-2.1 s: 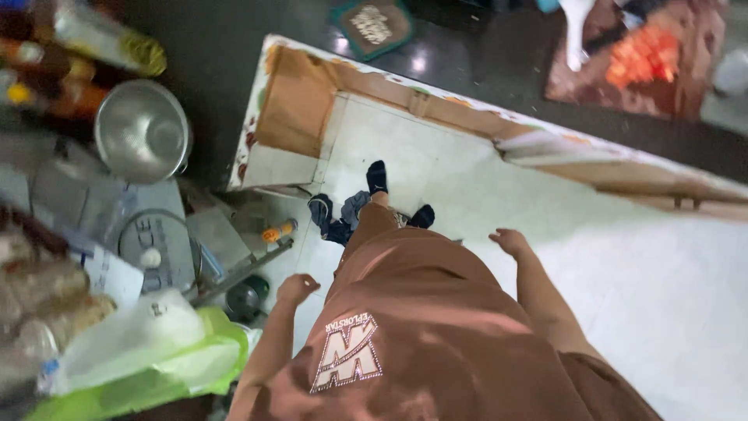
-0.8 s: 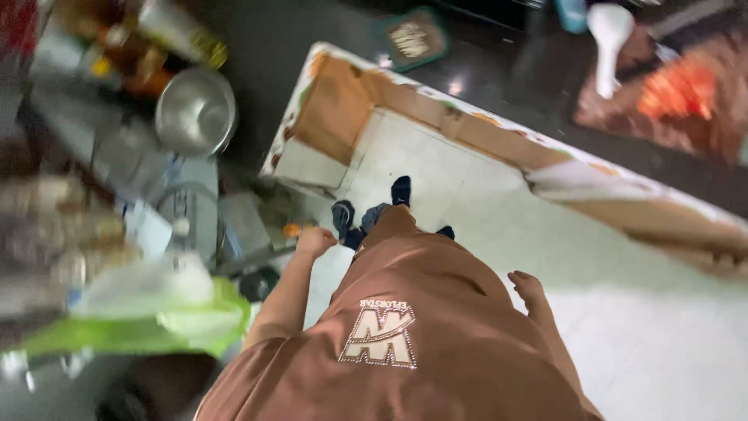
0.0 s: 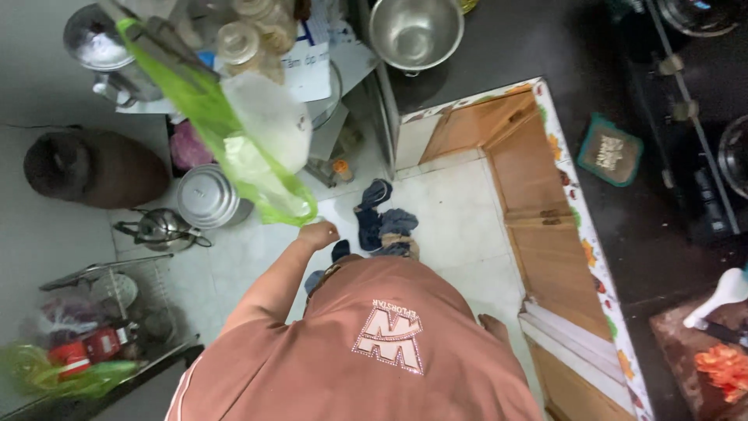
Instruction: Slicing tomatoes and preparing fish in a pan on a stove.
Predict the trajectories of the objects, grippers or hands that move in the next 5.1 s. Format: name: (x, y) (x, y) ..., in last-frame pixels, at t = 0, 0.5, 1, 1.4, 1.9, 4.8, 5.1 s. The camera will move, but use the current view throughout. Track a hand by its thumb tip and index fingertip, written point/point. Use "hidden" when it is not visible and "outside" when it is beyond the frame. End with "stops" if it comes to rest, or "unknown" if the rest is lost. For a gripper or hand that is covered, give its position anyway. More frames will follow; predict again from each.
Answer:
left hand: (337, 240)/(334, 237) (265, 255)/(264, 250) (255, 359)/(254, 357) (216, 401)/(216, 397) outside outside outside
right hand: (481, 313)/(479, 311) (428, 275)/(435, 272) (411, 249)/(418, 241) (364, 262)/(367, 254) (281, 280)/(289, 270) unknown

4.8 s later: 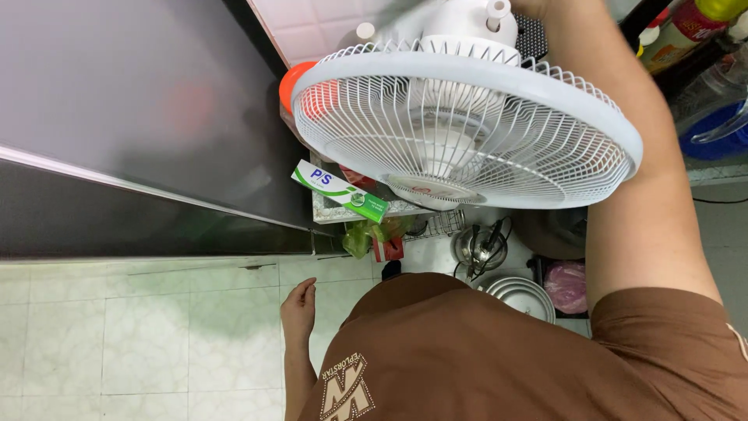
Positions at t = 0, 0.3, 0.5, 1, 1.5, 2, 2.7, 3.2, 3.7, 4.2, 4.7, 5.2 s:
green foil pouch: hidden (398, 15) (465, 60) (747, 245) outside outside outside outside outside outside outside outside
left hand: (312, 287)/(312, 279) (315, 288)/(315, 280) (318, 284)/(319, 276) (369, 288)/(372, 281) (441, 341)/(451, 336) outside outside outside outside outside outside outside

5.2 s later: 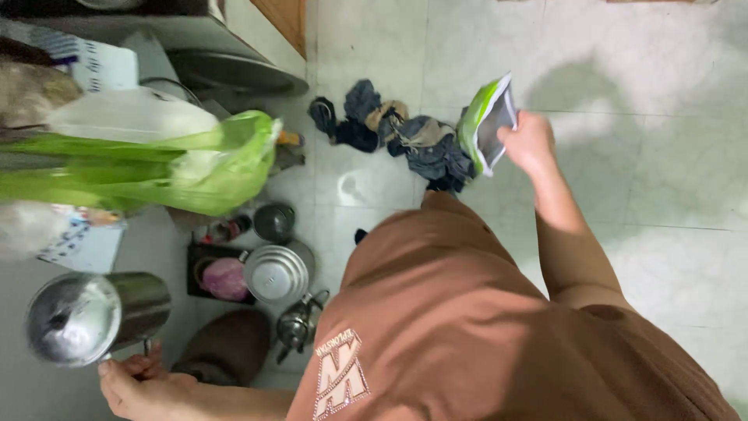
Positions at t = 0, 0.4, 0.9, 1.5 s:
green foil pouch: (489, 124) (559, 60) outside outside
steel mug with lid: (97, 316) (285, 157) outside outside
left hand: (105, 366)/(128, 361) (261, 210)/(280, 218) outside outside
right hand: (504, 130)/(505, 127) (577, 63)/(574, 59) outside outside

